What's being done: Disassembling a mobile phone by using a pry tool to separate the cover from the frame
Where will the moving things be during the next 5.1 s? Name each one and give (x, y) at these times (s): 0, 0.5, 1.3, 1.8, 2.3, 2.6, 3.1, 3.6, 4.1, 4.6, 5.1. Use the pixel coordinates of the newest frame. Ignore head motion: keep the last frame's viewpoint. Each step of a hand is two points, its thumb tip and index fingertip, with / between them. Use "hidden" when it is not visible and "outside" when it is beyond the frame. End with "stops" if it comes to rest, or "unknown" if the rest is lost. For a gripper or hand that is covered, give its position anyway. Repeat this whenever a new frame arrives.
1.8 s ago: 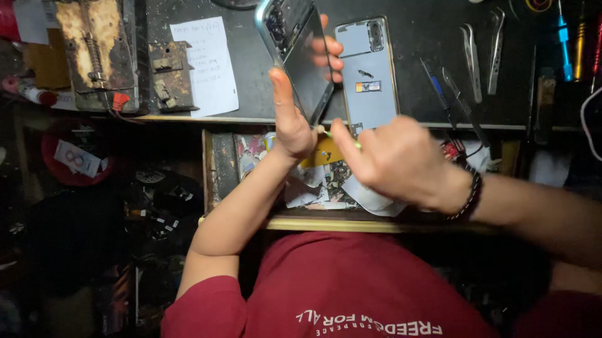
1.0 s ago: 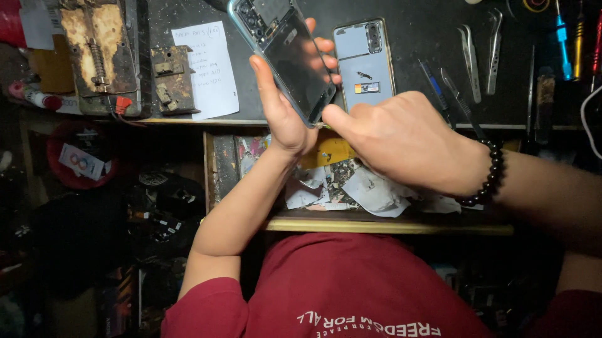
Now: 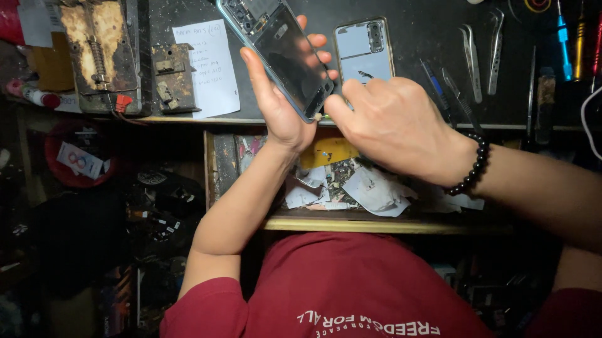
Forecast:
opened smartphone body: (278, 51) (281, 51) (280, 49) (286, 51) (289, 51) (288, 52) (289, 54) (292, 54) (291, 57) (288, 55) (285, 56)
green precision screwdriver: (326, 116) (337, 117) (412, 73) (380, 93) (343, 116) (344, 116) (344, 118) (360, 123) (346, 120) (344, 115) (349, 112)
left hand: (242, 53)/(302, 20) (245, 54)/(306, 22) (243, 50)/(306, 21) (240, 46)/(318, 20) (243, 41)/(324, 21) (242, 45)/(323, 19) (243, 49)/(322, 20) (255, 57)/(323, 22) (259, 73)/(316, 25) (256, 70)/(312, 22) (250, 63)/(310, 22)
right hand: (351, 101)/(356, 117) (340, 108)/(363, 118) (377, 82)/(390, 86) (379, 94)/(368, 75) (356, 119)/(356, 115) (355, 124)/(357, 114) (353, 124)/(355, 115) (358, 125)/(358, 121) (347, 132)/(355, 117) (349, 112)/(382, 127) (337, 123)/(376, 115)

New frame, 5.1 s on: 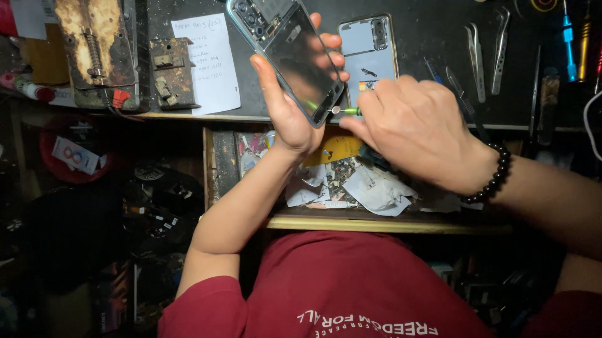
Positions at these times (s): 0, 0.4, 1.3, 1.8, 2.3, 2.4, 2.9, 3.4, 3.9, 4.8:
green precision screwdriver: (354, 111) (351, 111) (385, 83) (418, 71) (380, 98) (363, 108) (358, 109) (360, 110) stops
left hand: (254, 60)/(316, 18) (252, 57)/(316, 19) (249, 54)/(314, 17) (248, 52)/(315, 16) (245, 34)/(325, 16) (245, 34)/(328, 14) (244, 36)/(330, 15) (247, 39)/(329, 15) (248, 45)/(330, 15) (251, 47)/(332, 16)
right hand: (342, 123)/(381, 115) (358, 105)/(373, 110) (382, 91)/(393, 77) (379, 82)/(394, 84) (390, 115)/(386, 94) (380, 120)/(368, 102) (369, 113)/(365, 102) (372, 116)/(374, 110) (374, 113)/(376, 111) (374, 118)/(374, 110)

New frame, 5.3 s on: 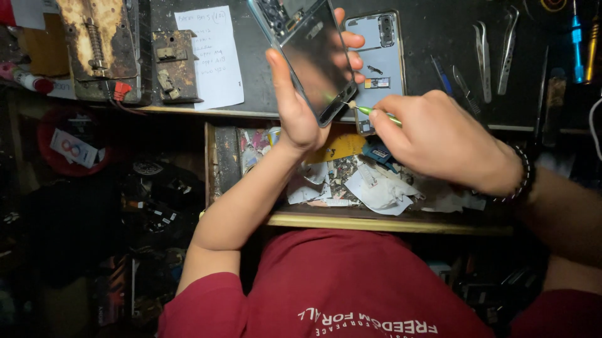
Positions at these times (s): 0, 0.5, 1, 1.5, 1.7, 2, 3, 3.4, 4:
opened smartphone body: (307, 51) (313, 51) (305, 51) (303, 50) (302, 50) (302, 50) (295, 49) (289, 44) (289, 41)
green precision screwdriver: (381, 115) (383, 117) (377, 110) (368, 105) (370, 106) (362, 103) (389, 89) (401, 83) (421, 73)
left hand: (269, 54)/(341, 15) (280, 74)/(342, 21) (270, 65)/(336, 17) (268, 61)/(334, 17) (268, 60)/(333, 16) (266, 60)/(333, 17) (256, 51)/(323, 14) (241, 38)/(322, 6) (238, 23)/(323, 5)
right hand: (377, 115)/(379, 123) (395, 112)/(370, 99) (371, 112)/(399, 117) (364, 111)/(392, 109) (364, 111)/(392, 108) (363, 106)/(395, 109) (392, 91)/(412, 95) (382, 83)/(399, 83) (373, 83)/(394, 87)

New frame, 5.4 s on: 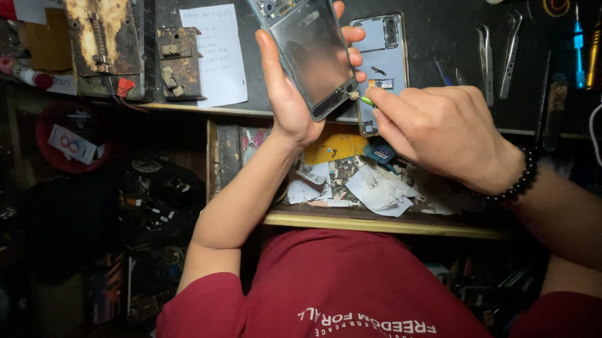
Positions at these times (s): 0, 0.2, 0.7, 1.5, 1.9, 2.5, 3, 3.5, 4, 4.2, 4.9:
opened smartphone body: (304, 46) (307, 47) (323, 48) (322, 50) (315, 48) (312, 46) (306, 44) (306, 38) (307, 36) (309, 37) (318, 40)
green precision screwdriver: (370, 101) (372, 102) (380, 105) (373, 106) (372, 101) (372, 95) (381, 92) (404, 84) (424, 77) (429, 79) (327, 135)
left hand: (259, 34)/(340, 9) (265, 41)/(343, 12) (293, 79)/(356, 24) (292, 68)/(353, 25) (283, 59)/(347, 18) (279, 54)/(345, 16) (268, 43)/(338, 13) (253, 17)/outside (258, 15)/(342, 4) (260, 16)/(342, 5) (270, 19)/(350, 12)
right hand: (379, 111)/(376, 94) (380, 111)/(379, 99) (374, 111)/(392, 124) (379, 115)/(397, 107) (368, 119)/(393, 103) (371, 99)/(398, 103) (384, 98)/(403, 98) (387, 91)/(398, 83) (383, 90)/(397, 86) (383, 87)/(401, 85) (323, 123)/(310, 104)

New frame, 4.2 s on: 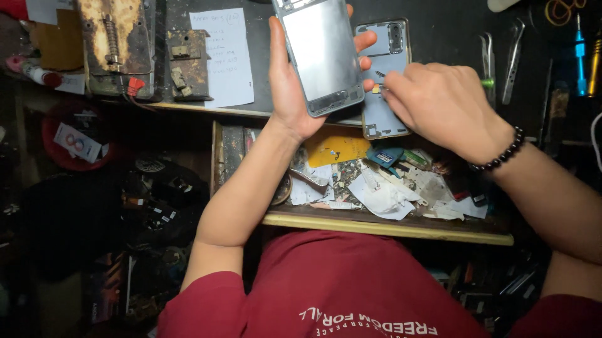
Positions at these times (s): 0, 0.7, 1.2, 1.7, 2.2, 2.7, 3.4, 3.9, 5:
opened smartphone body: (317, 42) (325, 46) (331, 50) (336, 52) (334, 52) (335, 52) (337, 52) (337, 54) (333, 56)
green precision screwdriver: (433, 85) (333, 137) (342, 137) (353, 128) (360, 125) (360, 130) (362, 131) (425, 117) (350, 128)
left hand: (270, 21)/(350, 12) (280, 24)/(357, 19) (290, 26)/(368, 25) (293, 29)/(370, 27) (294, 29)/(367, 27) (292, 29)/(370, 26) (293, 30)/(372, 27) (293, 27)/(375, 23) (291, 31)/(367, 26)
right hand: (388, 92)/(405, 91) (329, 126)/(317, 107) (345, 116)/(336, 115) (350, 121)/(332, 97) (337, 119)/(324, 106) (350, 116)/(326, 113) (351, 118)/(329, 113) (418, 114)/(410, 95) (362, 136)/(352, 118)

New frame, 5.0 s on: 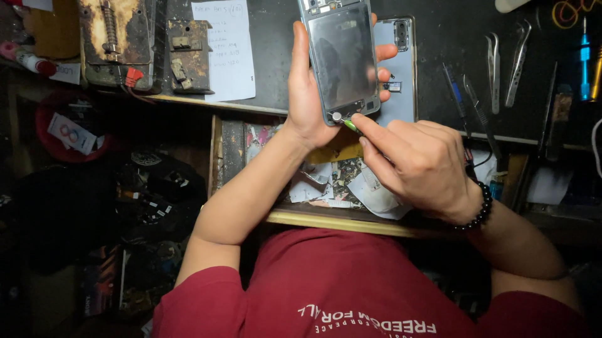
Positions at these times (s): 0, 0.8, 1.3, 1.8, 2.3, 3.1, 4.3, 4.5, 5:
opened smartphone body: (339, 53) (342, 47) (341, 47) (341, 48) (330, 43) (326, 42) (329, 45) (334, 46) (335, 44)
green precision screwdriver: (354, 127) (359, 126) (359, 127) (359, 126) (352, 121) (358, 120) (512, 76) (563, 80) (542, 78)
left hand: (297, 25)/(375, 22) (316, 47)/(374, 50) (320, 55)/(372, 49) (319, 58)/(375, 52) (301, 47)/(365, 41) (294, 41)/(361, 38) (281, 19)/(361, 10) (287, 18)/(369, 12) (291, 16)/(371, 13)
right hand: (366, 135)/(356, 117) (366, 136)/(381, 147) (358, 131)/(386, 155) (362, 125)/(355, 159) (355, 123)/(385, 152) (346, 132)/(377, 121) (506, 74)/(522, 57) (565, 76)/(571, 73) (542, 88)/(546, 90)

